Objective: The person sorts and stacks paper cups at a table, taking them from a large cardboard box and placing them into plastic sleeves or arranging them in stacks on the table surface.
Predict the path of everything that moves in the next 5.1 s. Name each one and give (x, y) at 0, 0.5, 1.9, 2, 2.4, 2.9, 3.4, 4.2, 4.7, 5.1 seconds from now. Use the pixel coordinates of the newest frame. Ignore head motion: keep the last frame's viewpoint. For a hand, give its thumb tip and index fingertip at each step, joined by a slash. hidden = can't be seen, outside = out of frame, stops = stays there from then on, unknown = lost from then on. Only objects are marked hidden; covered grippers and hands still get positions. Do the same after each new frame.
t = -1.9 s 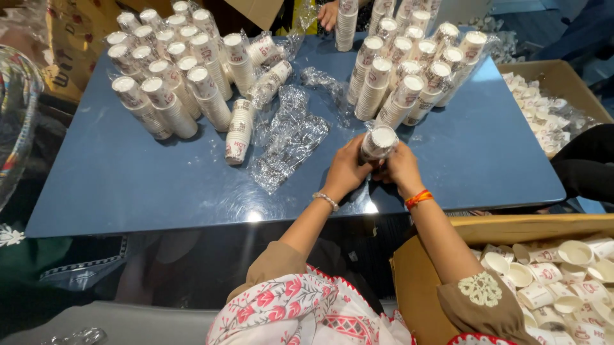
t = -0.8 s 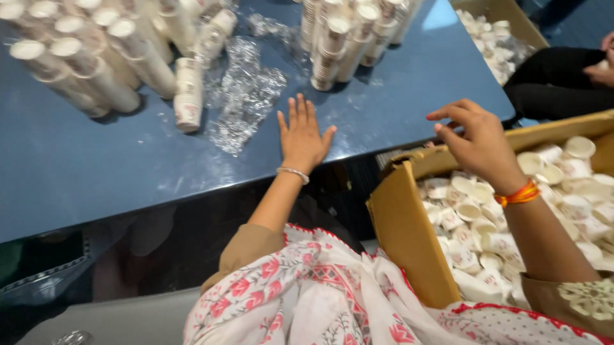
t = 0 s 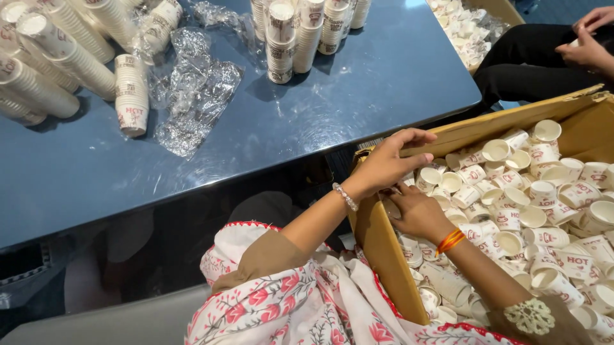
tall stack of paper cups: hidden (424, 162) (289, 112) (287, 116) (292, 113) (288, 114) stops
white printed paper cup: hidden hidden hidden hidden hidden hidden (400, 177) (292, 102) hidden hidden
left hand: (432, 160)/(435, 141) (421, 184)/(437, 141) (302, 142)/(272, 97) (302, 142)/(274, 98) (305, 139)/(285, 110) (302, 137)/(282, 109) stops
right hand: (391, 215)/(391, 193) (444, 188)/(448, 170) (284, 106)/(293, 88) (280, 119)/(291, 102) (397, 132)/(391, 126) (380, 208)/(380, 199) (397, 185)/(395, 177) (372, 131)/(373, 121) (388, 219)/(384, 200) (396, 218)/(393, 209)

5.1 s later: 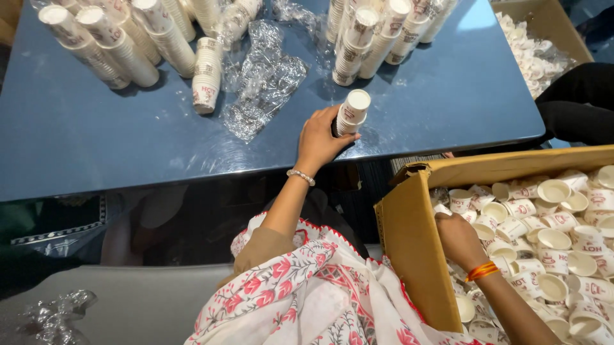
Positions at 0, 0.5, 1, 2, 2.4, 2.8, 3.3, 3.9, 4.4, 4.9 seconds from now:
tall stack of paper cups: (351, 113) (354, 115) (337, 111) (338, 114) (340, 114) (338, 114) (340, 114) (337, 113) (341, 111) (342, 113)
white printed paper cup: (441, 211) (484, 169) (368, 87) (352, 99) (356, 92) (344, 100) hidden hidden hidden hidden
white printed paper cup: hidden (488, 191) (361, 114) (361, 114) (361, 114) (361, 114) (377, 88) (373, 90) (379, 94) (375, 81)
left hand: (360, 138)/(346, 105) (360, 139)/(348, 108) (344, 136)/(330, 105) (346, 137)/(334, 108) stops
right hand: (434, 233)/(432, 224) (484, 184)/(495, 184) (377, 96)/(381, 92) (341, 115)/(347, 82) (352, 105)/(354, 73) (347, 100)/(340, 84) (372, 100)/(381, 75) (343, 100)/(353, 94) (370, 98)/(381, 93) (368, 91)/(392, 51)

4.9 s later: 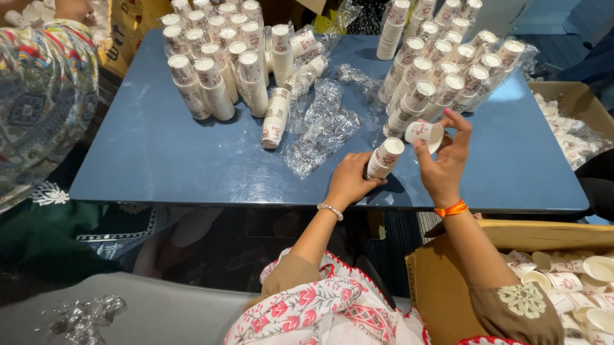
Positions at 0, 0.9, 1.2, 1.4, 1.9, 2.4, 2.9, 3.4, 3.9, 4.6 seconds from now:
tall stack of paper cups: (385, 159) (384, 159) (383, 160) (381, 156) (379, 149) (379, 149) (379, 149) (379, 149) (379, 149) (385, 144)
white printed paper cup: (424, 135) (403, 147) (390, 148) hidden hidden hidden hidden hidden hidden hidden
few nested paper cups: hidden hidden hidden hidden hidden (568, 258) (536, 243) (534, 243) (493, 223) (413, 123)
white printed paper cup: hidden hidden hidden hidden hidden hidden hidden hidden (547, 261) (496, 209)
left hand: (386, 184)/(377, 156) (386, 183)/(377, 155) (387, 183)/(377, 157) (385, 182)/(373, 152) (430, 178)/(417, 154) (535, 267)/(540, 253) (551, 268)/(555, 217) (546, 258)/(540, 232) (498, 235)/(498, 213) (399, 160)/(392, 126)
right hand: (415, 142)/(440, 113) (413, 158)/(407, 134) (406, 166)/(390, 143) (437, 166)/(423, 144) outside (574, 272)/(586, 249) (546, 251)/(550, 223) (500, 256)/(524, 247) (535, 269)/(540, 267) (400, 135)/(412, 109)

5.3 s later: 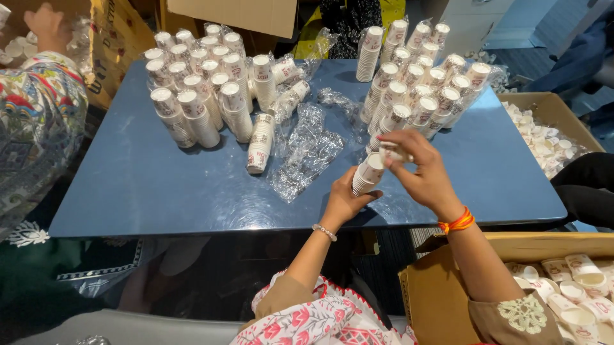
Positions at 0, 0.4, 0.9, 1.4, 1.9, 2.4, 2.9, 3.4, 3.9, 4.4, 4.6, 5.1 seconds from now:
tall stack of paper cups: (367, 174) (367, 173) (373, 177) (372, 179) (372, 179) (372, 179) (372, 179) (372, 179) (372, 179) (376, 183) (372, 183) (371, 188)
clear plastic sleeve: (305, 166) (305, 166) (312, 157) (309, 166) (330, 145) (349, 147) (309, 167) (355, 128) (412, 148) (379, 166) (377, 166) (380, 174)
white printed paper cup: (393, 152) (372, 160) hidden hidden hidden hidden hidden hidden hidden hidden hidden hidden
left hand: (383, 195)/(370, 172) (380, 195)/(367, 172) (315, 189)/(306, 169) (288, 179)/(296, 178) (323, 197)/(327, 189) (331, 200)/(338, 196) (315, 197)/(318, 203) (364, 158)/(365, 151) (360, 161)/(360, 152) (350, 190)/(353, 178) (347, 187)/(343, 190) (346, 189)/(343, 190)
right hand: (391, 156)/(386, 138) (365, 176)/(381, 143) (366, 181)/(387, 148) (359, 189)/(363, 179) (330, 223)/(327, 213) (346, 208)/(342, 200) (369, 199)/(363, 195) (395, 167)/(399, 164) (389, 171)/(394, 162) (371, 189)/(374, 183) (372, 189)/(372, 180) (368, 190)/(368, 183)

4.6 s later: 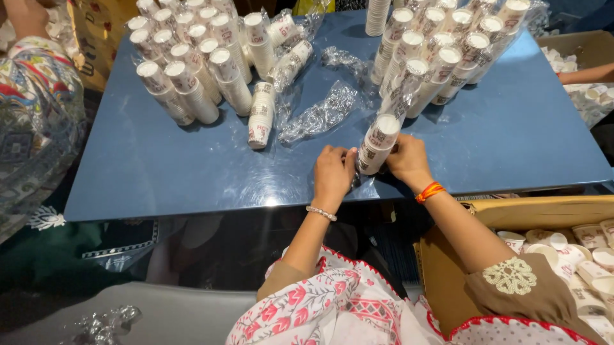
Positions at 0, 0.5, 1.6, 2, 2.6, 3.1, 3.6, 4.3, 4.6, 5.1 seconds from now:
tall stack of paper cups: (378, 145) (377, 150) (394, 198) (377, 204) (369, 207) (376, 200) (371, 185) (440, 100) (444, 95) (444, 95)
clear plastic sleeve: (387, 127) (388, 136) (403, 211) (379, 209) (369, 208) (379, 203) (375, 190) (440, 100) (444, 95) (444, 95)
left hand: (353, 151)/(350, 154) (352, 153)/(349, 155) (372, 139)/(369, 139) (383, 153)/(380, 149) (374, 147)/(372, 143) (383, 151)/(371, 152) (365, 132)/(368, 144) (399, 163)/(381, 134) (393, 161)/(378, 134) (541, 229)/(559, 194)
right hand: (382, 152)/(382, 142) (377, 154)/(378, 146) (379, 145)/(374, 142) (379, 145)/(382, 140) (383, 148)/(382, 142) (380, 145)/(380, 139) (383, 157)/(368, 132) (423, 127)/(444, 115) (509, 198)/(508, 178) (596, 251)/outside

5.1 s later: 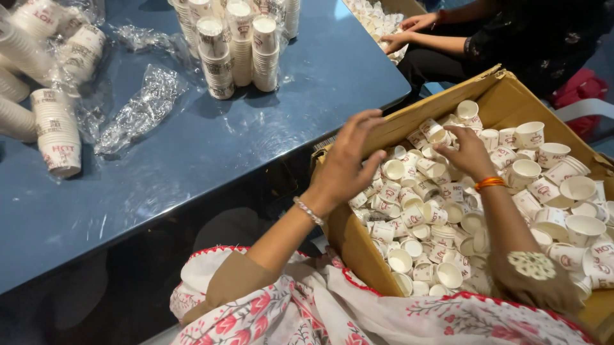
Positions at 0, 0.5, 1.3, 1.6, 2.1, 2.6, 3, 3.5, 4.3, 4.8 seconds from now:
short stack of paper cups: hidden (379, 166) (384, 143) (377, 152) (379, 162) (385, 159) (380, 157) (383, 159) (392, 163) (384, 158)
white printed paper cup: hidden (413, 148) (426, 144) (401, 149) hidden hidden hidden hidden hidden hidden
left hand: (380, 151)/(379, 117) (391, 175)/(384, 139) (388, 162)/(383, 131) (395, 166)/(385, 127) (398, 171)/(389, 142) (395, 174)/(383, 135) (394, 172)/(384, 135) (395, 175)/(387, 139) (407, 176)/(387, 149) (398, 166)/(382, 140)
right hand: (433, 152)/(440, 132) (415, 161)/(411, 140) (417, 161)/(411, 132) (403, 144)/(399, 131) (390, 174)/(387, 157) (397, 149)/(388, 130) (396, 159)/(397, 145) (406, 148)/(408, 135) (404, 136)/(402, 141) (408, 167)/(410, 146)

